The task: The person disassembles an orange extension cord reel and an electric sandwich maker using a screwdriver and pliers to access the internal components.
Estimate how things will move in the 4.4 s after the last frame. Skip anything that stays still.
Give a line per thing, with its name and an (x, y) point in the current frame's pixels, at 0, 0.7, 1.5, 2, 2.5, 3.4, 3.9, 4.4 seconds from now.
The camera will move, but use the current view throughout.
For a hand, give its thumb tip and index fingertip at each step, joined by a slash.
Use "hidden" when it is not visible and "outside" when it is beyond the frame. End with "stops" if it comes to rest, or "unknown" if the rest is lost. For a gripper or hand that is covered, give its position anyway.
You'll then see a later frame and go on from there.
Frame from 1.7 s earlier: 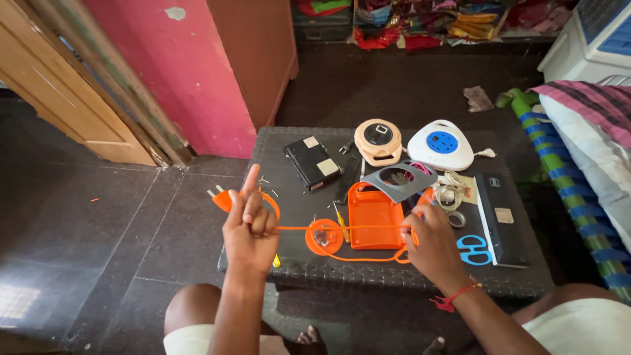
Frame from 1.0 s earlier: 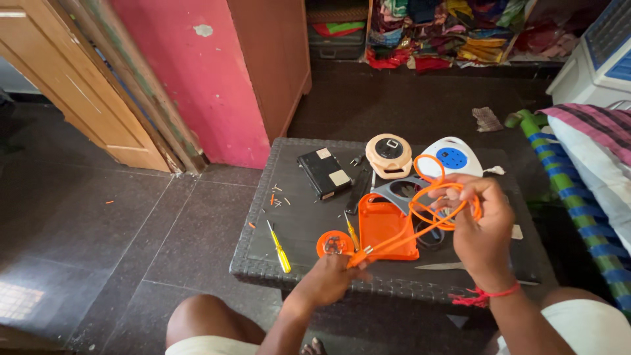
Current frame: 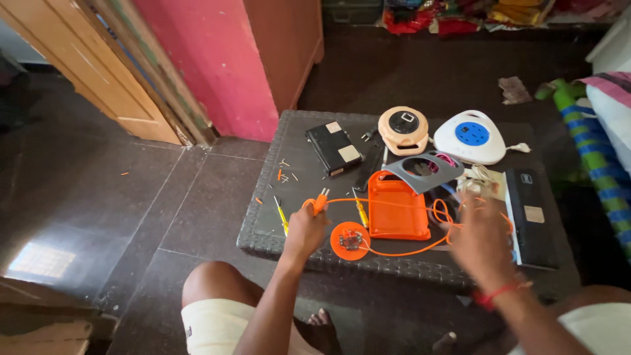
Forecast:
orange cord with plug: (434, 215) (427, 218) (415, 208) (461, 218) (448, 232) (430, 239) (414, 237) (474, 190)
round orange socket plate: (350, 241) (326, 220) (341, 195) stops
left hand: (323, 205)/(321, 207) (315, 225)/(308, 226) (326, 212)/(327, 214) (336, 194)/(348, 203) (435, 231)/(445, 220) (400, 249)/(406, 241) (392, 227)/(382, 235) (319, 187)/(308, 200)
right hand: (446, 226)/(465, 198) (341, 240)/(339, 213) (494, 202)/(469, 195) (501, 213)/(486, 197) (477, 221)/(472, 207) (441, 225)/(455, 229) (451, 213)/(439, 214) (599, 186)/(598, 175)

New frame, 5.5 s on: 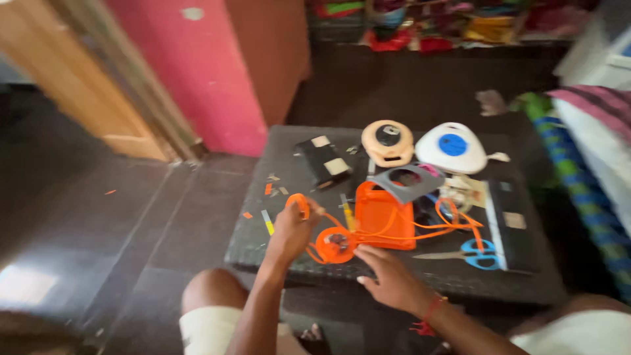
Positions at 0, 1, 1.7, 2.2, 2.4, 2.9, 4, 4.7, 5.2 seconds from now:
orange cord with plug: (414, 229) (407, 230) (422, 230) (405, 230) (385, 232) (367, 230) (383, 230) (417, 245) (436, 244)
round orange socket plate: (335, 245) (335, 245) (335, 245) (335, 245) (334, 239) (322, 255) (281, 199) (308, 204) (308, 204)
left hand: (320, 213)/(314, 214) (332, 253)/(318, 249) (345, 250)/(330, 250) (322, 219)/(313, 207) (298, 204)/(295, 194) (283, 207)/(280, 204) (324, 221)/(321, 221) (389, 219)/(416, 219) (387, 219)/(434, 227)
right hand: (361, 280)/(358, 252) (364, 239)/(359, 225) (370, 252)/(375, 259) (367, 259)/(377, 254) (335, 265)/(331, 238) (329, 275)/(320, 236) (292, 201)/(303, 187) (399, 259)/(399, 242) (419, 275)/(423, 270)

